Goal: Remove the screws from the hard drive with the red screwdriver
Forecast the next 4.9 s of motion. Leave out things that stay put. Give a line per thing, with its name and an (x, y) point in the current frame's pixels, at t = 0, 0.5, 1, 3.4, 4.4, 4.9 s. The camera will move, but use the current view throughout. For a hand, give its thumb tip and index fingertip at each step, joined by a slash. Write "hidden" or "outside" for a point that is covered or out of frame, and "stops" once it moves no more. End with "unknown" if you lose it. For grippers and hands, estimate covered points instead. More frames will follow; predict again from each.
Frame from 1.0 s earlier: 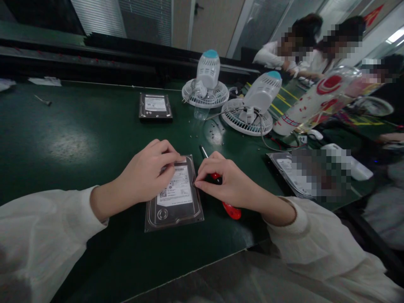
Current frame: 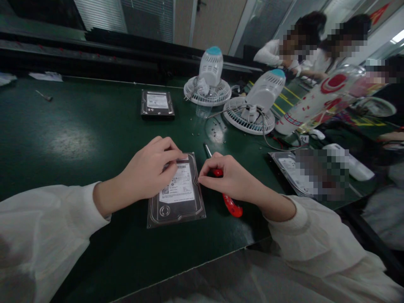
red and black screwdriver: (228, 201) (228, 201) (228, 201) (249, 99) (253, 102) (248, 99)
left hand: (177, 160)/(185, 159) (177, 160)/(185, 158) (178, 160)/(185, 158) (198, 209)/(199, 186) (199, 208)/(199, 180) (202, 208)/(199, 179)
right hand: (198, 179)/(200, 183) (198, 178)/(199, 181) (203, 173)/(213, 173) (275, 76)/(252, 94) (245, 102)/(248, 80) (236, 108)/(286, 38)

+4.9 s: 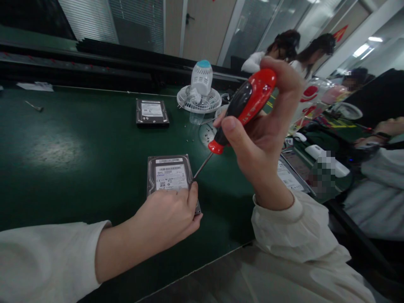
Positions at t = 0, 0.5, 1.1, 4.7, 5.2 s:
red and black screwdriver: (234, 116) (229, 109) (230, 114) hidden hidden
right hand: (225, 120)/(261, 67) (222, 114)/(245, 58) (248, 110)/(266, 50) unknown

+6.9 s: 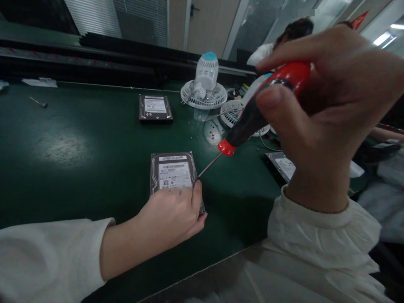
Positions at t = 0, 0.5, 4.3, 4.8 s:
red and black screwdriver: (251, 119) (256, 118) hidden (248, 110)
right hand: (272, 96)/(251, 65) (285, 105)/(255, 46) unknown

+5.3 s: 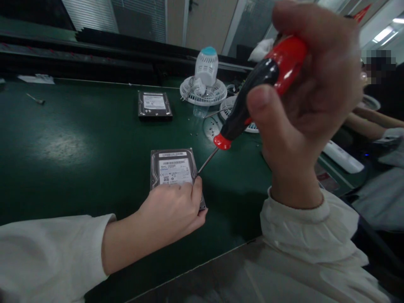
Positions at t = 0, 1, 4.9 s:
right hand: (264, 88)/(278, 7) (274, 97)/outside unknown

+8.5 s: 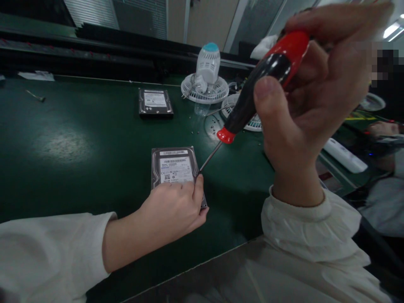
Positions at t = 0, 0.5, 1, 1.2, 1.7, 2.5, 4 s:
red and black screwdriver: (248, 99) (246, 98) (243, 96) (241, 100) (249, 87) (243, 98) (244, 104)
right hand: (260, 87)/(284, 18) (262, 87)/(279, 27) (261, 88)/(274, 21) (246, 94)/(280, 20) (247, 94)/(274, 26) (256, 89)/(273, 7) unknown

